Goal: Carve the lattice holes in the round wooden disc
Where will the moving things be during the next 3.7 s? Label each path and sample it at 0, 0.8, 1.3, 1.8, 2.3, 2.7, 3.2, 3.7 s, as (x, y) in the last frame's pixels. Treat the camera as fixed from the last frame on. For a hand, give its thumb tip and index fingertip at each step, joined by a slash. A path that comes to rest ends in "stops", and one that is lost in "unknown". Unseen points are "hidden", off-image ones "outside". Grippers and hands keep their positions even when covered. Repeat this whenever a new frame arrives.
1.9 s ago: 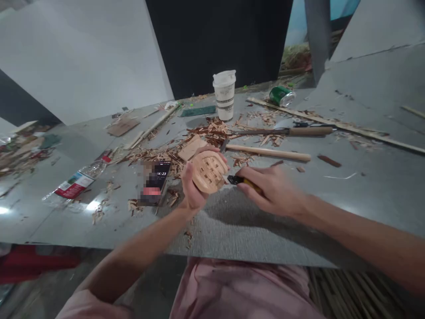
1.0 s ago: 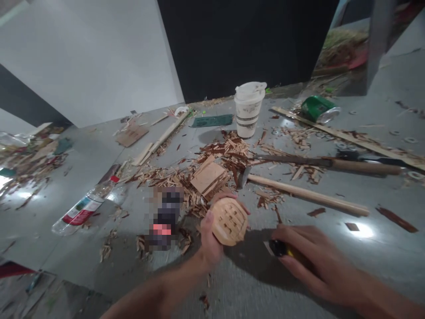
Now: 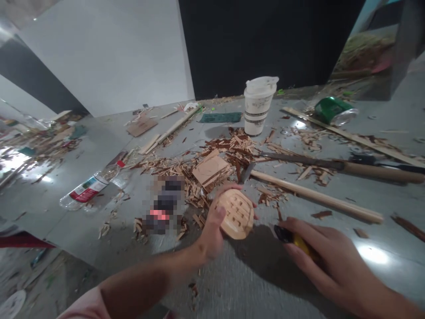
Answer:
round wooden disc with lattice holes: (236, 214) (243, 218) (242, 220) (239, 221) (236, 215) (236, 218) (231, 217) (237, 220)
yellow and black utility knife: (299, 243) (306, 244) (305, 241) (296, 231) (289, 223) (291, 232) (276, 248) (270, 246)
left hand: (222, 204)/(238, 186) (233, 209)/(246, 191) (231, 212)/(247, 194) (233, 216)/(247, 197) (228, 211)/(243, 192) (223, 211)/(241, 192) (217, 217)/(234, 192) (227, 223)/(241, 196)

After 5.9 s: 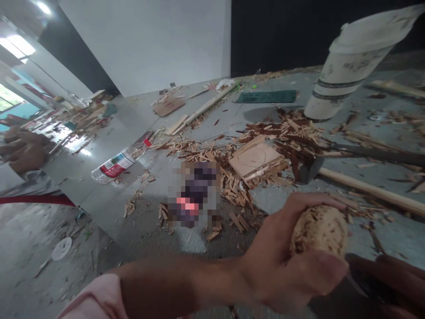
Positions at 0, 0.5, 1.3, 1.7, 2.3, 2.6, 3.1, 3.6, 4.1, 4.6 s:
round wooden disc with lattice holes: (320, 237) (323, 240) (321, 240) (328, 242) (332, 246) (332, 246) (337, 249) (338, 254) (349, 256) (329, 243)
yellow and black utility knife: hidden hidden (379, 294) (373, 294) (356, 286) (355, 285) (351, 284) (352, 287) (357, 290) (400, 306)
left hand: (370, 277)/(353, 206) (356, 257)/(345, 204) (316, 230)/(320, 203) (321, 231)/(329, 207) (338, 244)/(340, 216) (339, 246)/(339, 217) (346, 251)/(347, 219) (348, 260)/(343, 224) (344, 249)/(346, 220) (306, 214)/(325, 206)

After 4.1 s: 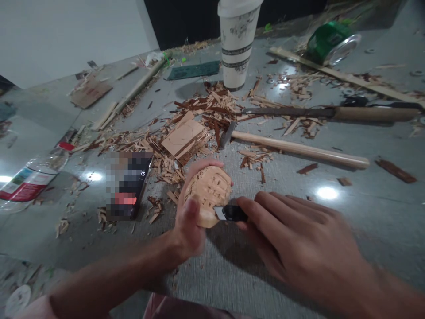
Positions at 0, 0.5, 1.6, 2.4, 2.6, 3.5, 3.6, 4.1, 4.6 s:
round wooden disc with lattice holes: (209, 195) (207, 190) (207, 191) (215, 192) (220, 190) (222, 193) (221, 193) (223, 195) (224, 196)
yellow and black utility knife: (239, 214) (253, 213) (263, 203) (274, 229) (284, 224) (273, 206) (270, 208) (263, 209) (263, 211)
left hand: (190, 193)/(221, 169) (178, 175)/(214, 162) (177, 174)/(214, 162) (197, 187)/(220, 164) (223, 217)/(220, 162) (227, 228)/(231, 163) (228, 223)/(230, 162) (231, 228)/(237, 161) (237, 240)/(241, 167)
right hand: (243, 220)/(240, 211) (248, 207)/(269, 238) (251, 208)/(249, 202) (251, 200)/(270, 242) (257, 186)/(258, 224) (256, 206)/(263, 224) (257, 209)/(256, 211) (256, 218)/(259, 211) (255, 217)/(261, 214)

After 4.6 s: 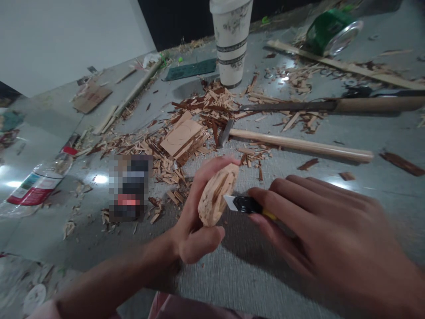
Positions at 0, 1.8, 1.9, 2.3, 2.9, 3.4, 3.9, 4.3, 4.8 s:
round wooden disc with lattice holes: (218, 195) (221, 197) (220, 198) (215, 198) (217, 201) (218, 203) (218, 203) (217, 201) (220, 169)
yellow and black utility knife: (260, 209) (262, 194) (259, 194) (259, 195) (259, 193) (260, 192) (260, 192) (259, 191) (267, 174)
left hand: (233, 239)/(234, 165) (225, 210)/(249, 171) (225, 211)/(246, 171) (195, 190)/(235, 167) (198, 191)/(239, 169) (199, 192)/(241, 171) (201, 193)/(239, 172) (202, 193)/(236, 171) (218, 167)/(219, 152)
right hand: (252, 215)/(259, 212) (265, 199)/(265, 204) (262, 200)/(267, 209) (261, 202)/(269, 213) (262, 199)/(270, 213) (262, 198)/(271, 211) (263, 197)/(271, 211) (262, 197)/(269, 210) (268, 172)/(280, 198)

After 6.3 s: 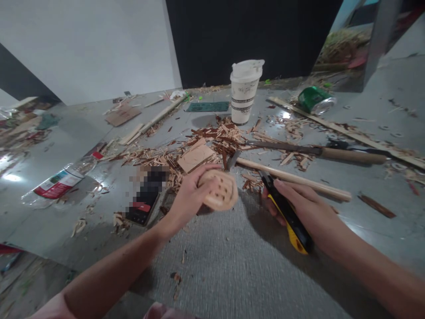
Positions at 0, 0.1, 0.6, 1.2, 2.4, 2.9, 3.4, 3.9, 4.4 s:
round wooden disc with lattice holes: (218, 190) (229, 217) (236, 233) stops
yellow and black utility knife: (287, 214) (288, 215) (286, 215) (285, 216) (286, 217) (286, 216) (289, 217) (292, 237) (304, 204)
thin wooden sliver: hidden hidden hidden hidden hidden hidden hidden (252, 165) (247, 182)
left hand: (220, 180)/(224, 174) (232, 199)/(235, 195) (244, 215)/(243, 213) (171, 175)/(174, 176) (168, 147)/(168, 150) (178, 133)/(175, 136) (205, 145)/(201, 148) (257, 204)/(259, 212) (222, 211)/(244, 206)
right hand: (268, 178)/(266, 199) (267, 179)/(267, 200) (266, 180)/(267, 200) (267, 181)/(266, 203) (267, 179)/(263, 197) (266, 180)/(262, 197) (267, 180)/(263, 202) (261, 212)/(259, 209) (272, 177)/(269, 165)

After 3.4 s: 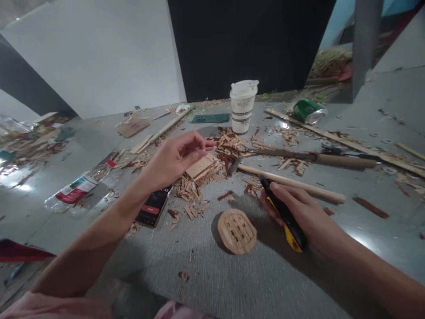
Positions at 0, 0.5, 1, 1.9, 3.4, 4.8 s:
yellow and black utility knife: (286, 216) (288, 232) (300, 205) (286, 202) stops
thin wooden sliver: hidden (249, 168) (246, 184) (240, 208) (247, 214) hidden
left hand: (209, 152)/(206, 155) (255, 201)/(256, 208) (225, 208)/(243, 201) (221, 174)/(217, 165) (218, 199)/(225, 201) (235, 223)/(233, 221)
right hand: (264, 182)/(262, 203) (258, 208)/(258, 208) (269, 180)/(267, 170) (247, 223)/(246, 227) (265, 217)/(256, 222) (264, 226)/(245, 223)

